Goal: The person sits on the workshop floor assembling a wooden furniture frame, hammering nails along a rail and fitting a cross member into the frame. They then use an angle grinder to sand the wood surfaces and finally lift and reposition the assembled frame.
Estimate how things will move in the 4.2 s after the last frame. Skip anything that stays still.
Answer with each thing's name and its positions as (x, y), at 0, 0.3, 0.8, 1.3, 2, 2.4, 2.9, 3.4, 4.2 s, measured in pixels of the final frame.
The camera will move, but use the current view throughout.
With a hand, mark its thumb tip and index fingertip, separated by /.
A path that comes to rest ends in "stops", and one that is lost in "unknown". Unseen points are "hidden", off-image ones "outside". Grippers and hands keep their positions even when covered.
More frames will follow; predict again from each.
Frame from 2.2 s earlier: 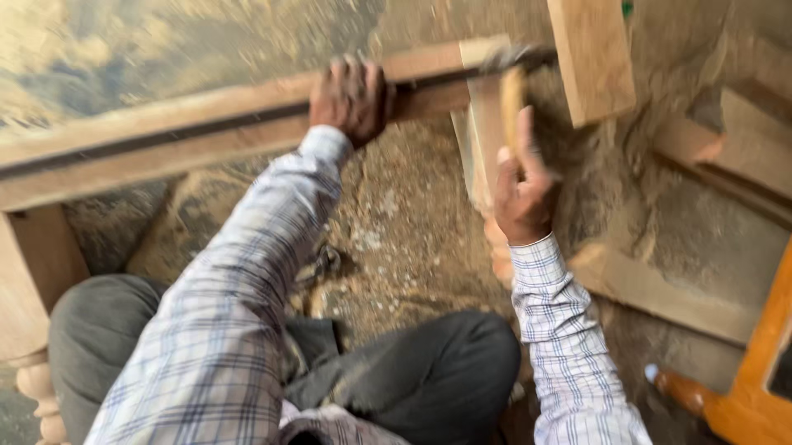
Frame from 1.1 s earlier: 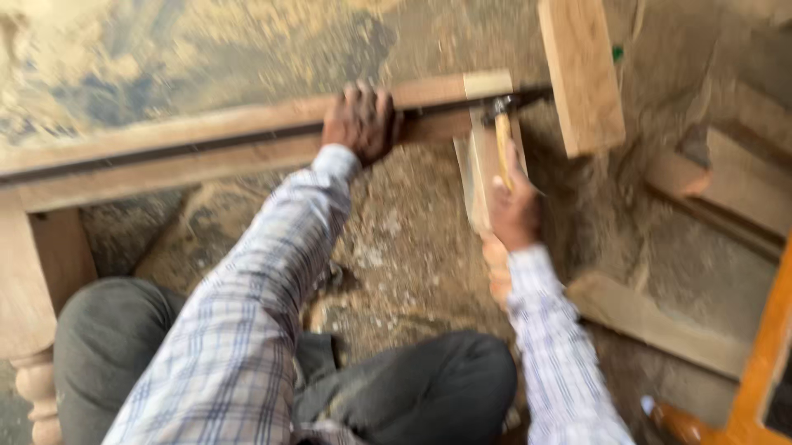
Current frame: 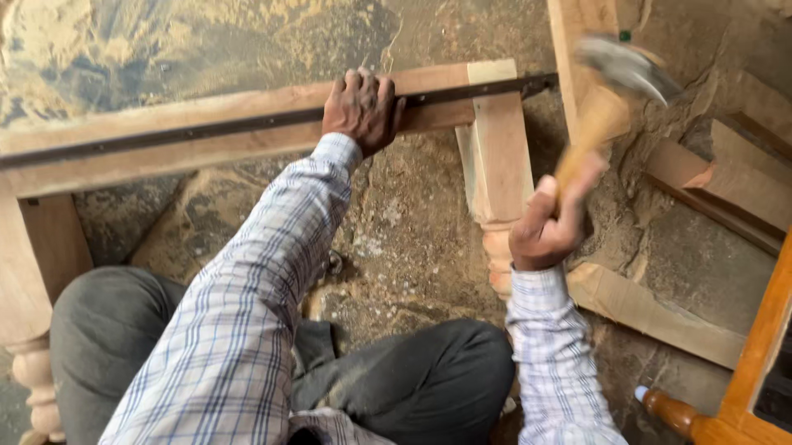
hammer with wooden handle: (596, 124) (488, 119) (389, 207) (372, 212) (319, 259) (313, 258) (189, 254) (63, 200) outside
left hand: (398, 102)/(377, 88) (393, 92)/(372, 76) (321, 176)/(327, 144) outside outside outside outside outside outside
right hand: (550, 183)/(594, 152) (481, 172)/(495, 133) (392, 237)/(394, 225) (374, 245)/(380, 246) (319, 281)/(331, 284) (315, 285)/(325, 293) (194, 298)/(213, 303) (65, 244)/(112, 243) (6, 219)/(62, 222)

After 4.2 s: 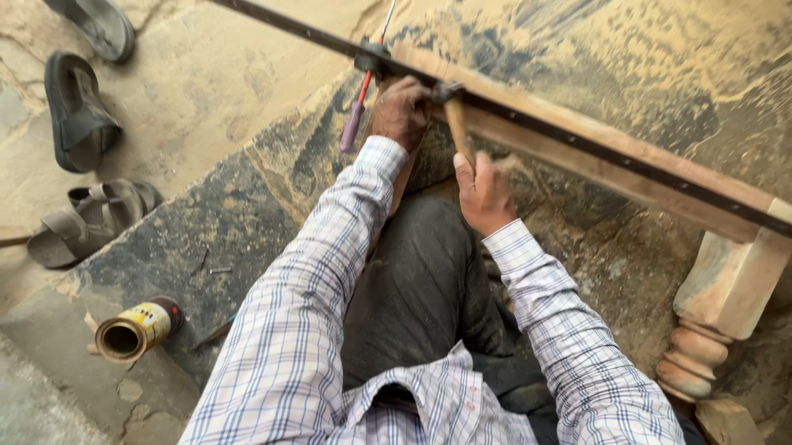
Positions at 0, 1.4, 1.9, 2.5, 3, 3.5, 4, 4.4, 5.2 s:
hammer with wooden handle: (457, 127) (457, 126) (468, 119) (555, 142) (560, 203) (483, 135) (509, 140) (530, 140) (531, 224)
left hand: (426, 98)/(430, 94) (410, 90)/(419, 56) (412, 89)/(417, 55) (407, 91)/(416, 60) (403, 91)/(414, 62) (406, 86)/(412, 56) (404, 87)/(413, 53) (405, 81)/(413, 50) (420, 133)/(423, 111)
right hand: (463, 156)/(470, 171) (457, 152)/(464, 171) (476, 152)/(474, 177) (508, 192)/(498, 187) (488, 191)/(486, 190) (475, 161)/(473, 172) (477, 166)/(479, 175) (506, 171)/(493, 177) (526, 261)/(524, 255)

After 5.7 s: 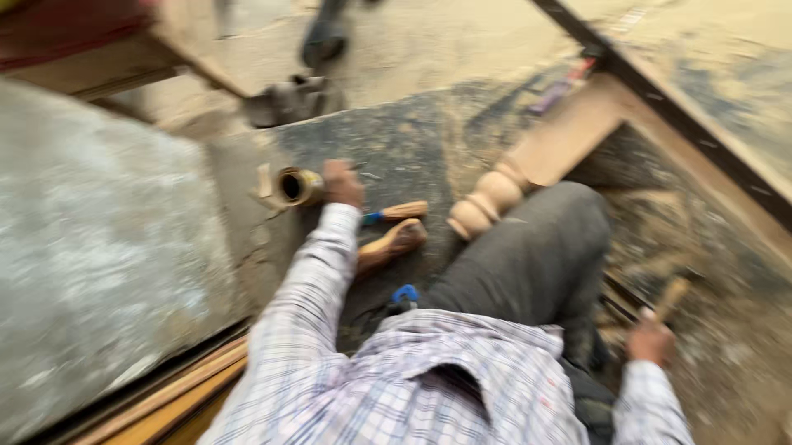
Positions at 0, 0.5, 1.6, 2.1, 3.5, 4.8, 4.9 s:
hammer with wooden handle: (668, 300) (672, 307) (674, 245) (722, 140) (728, 79) (709, 74) (773, 91)
small steel nail: hidden hidden (654, 70) (645, 88) (646, 85) hidden hidden
left hand: (348, 169)/(350, 164) (355, 169)/(347, 150) (643, 66)/(655, 62) (641, 80)/(653, 81) (649, 79)/(679, 57) (641, 5)/(620, 4) (628, 19)/(606, 20)
right hand: (645, 300)/(640, 327) (655, 314)/(646, 334) (674, 268)/(644, 277) (697, 163)/(681, 178) (702, 124)/(740, 94) (693, 125)/(721, 96) (704, 129)/(731, 109)

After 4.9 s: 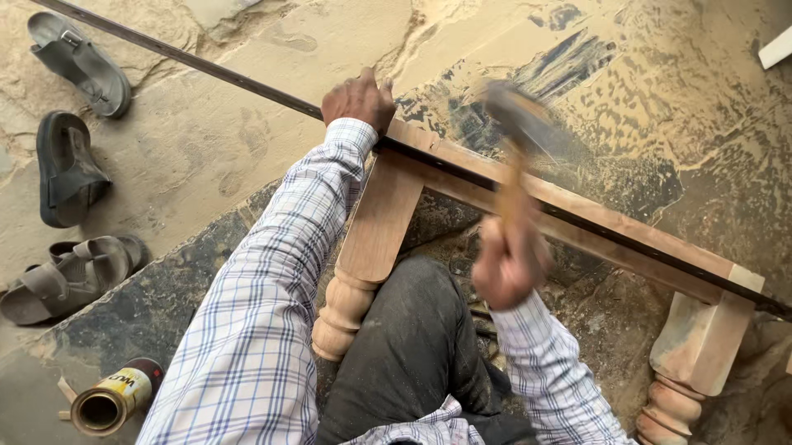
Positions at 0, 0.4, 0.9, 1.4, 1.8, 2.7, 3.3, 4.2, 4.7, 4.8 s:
hammer with wooden handle: (514, 171) (499, 154) (546, 208) (474, 172) (537, 220) (477, 170) (462, 151) (526, 160) (462, 161) (458, 155)
left hand: (384, 92)/(368, 92) (389, 82)/(370, 83) (391, 80)/(371, 70) (391, 82)/(372, 88) (391, 87)/(371, 102) (392, 84)/(373, 92) (392, 79)/(373, 96) stops
right hand: (478, 215)/(491, 192) (493, 224)/(504, 191) (501, 236)/(499, 223) (473, 213)/(494, 183) (487, 221)/(497, 188) (482, 206)/(482, 178) (487, 199)/(484, 169) (510, 191)/(521, 167) (490, 194)/(483, 165) (492, 190)/(477, 157)

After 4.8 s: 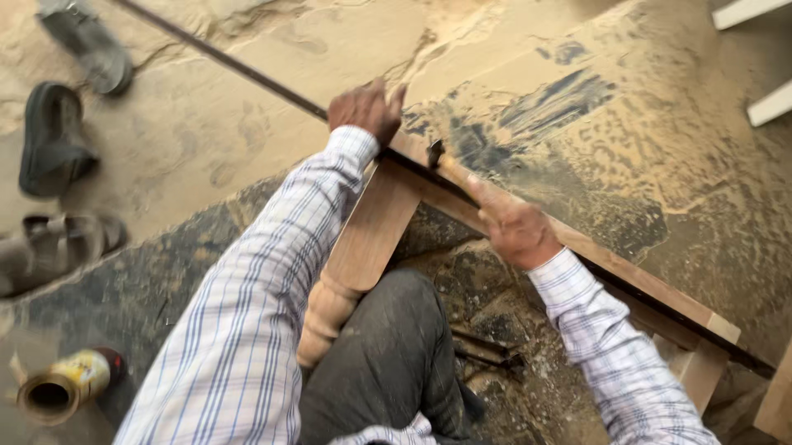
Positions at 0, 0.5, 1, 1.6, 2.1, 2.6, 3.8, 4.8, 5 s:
hammer with wooden handle: (455, 173) (472, 168) (482, 159) (537, 407) (535, 389) (519, 387) (511, 382) (535, 403) (535, 403)
clamped wooden frame with turned legs: (551, 251) (551, 251) (551, 251) (587, 276) (625, 318) (571, 368) (578, 401) stops
metal pincers: (490, 354) (490, 354) (490, 354) (490, 354) (490, 354) (490, 354) (490, 354) outside outside
small steel nail: hidden hidden (178, 325) hidden hidden hidden (142, 401) outside outside
left hand: (401, 90)/(380, 108) (400, 88)/(380, 97) (405, 88)/(382, 102) (511, 198)/(513, 186) (644, 311)/(660, 300) (555, 369)/(583, 351) (154, 338)/(163, 320) outside outside
right hand: (484, 212)/(474, 178) (501, 206)/(492, 176) (511, 203)/(509, 168) (516, 415)/(514, 427) (508, 394)/(505, 400) (504, 389)/(499, 402) (500, 400)/(499, 405) outside outside

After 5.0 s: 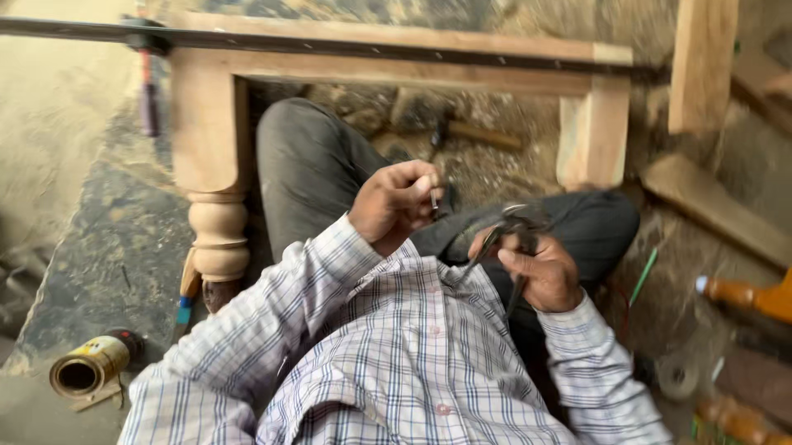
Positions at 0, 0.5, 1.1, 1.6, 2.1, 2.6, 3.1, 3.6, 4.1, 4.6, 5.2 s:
metal pincers: (514, 235) (493, 288) (471, 281) (452, 220) (462, 207) (463, 202) (467, 201) (464, 200) (458, 204) (419, 182) (408, 198)
small steel nail: (434, 200) (482, 236) (493, 216) (501, 190) (500, 161) hidden hidden hidden hidden hidden hidden
left hand: (430, 180)/(431, 185) (484, 238)/(480, 251) (470, 235)/(469, 245) (471, 182)/(471, 198) (448, 158)/(455, 162) (439, 166)/(461, 159) (455, 171)/(475, 162) (453, 171)/(475, 161) (472, 180)/(485, 169) (418, 181)/(412, 164) (408, 202)/(407, 204)
right hand: (502, 257)/(499, 270) (499, 306)/(495, 290) (485, 299)/(493, 294) (450, 239)/(462, 215) (459, 226)/(455, 220) (455, 222)/(456, 204) (463, 216)/(463, 194) (459, 217)/(454, 203) (440, 216)/(440, 215) (418, 192)/(440, 184) (411, 205)/(425, 195)

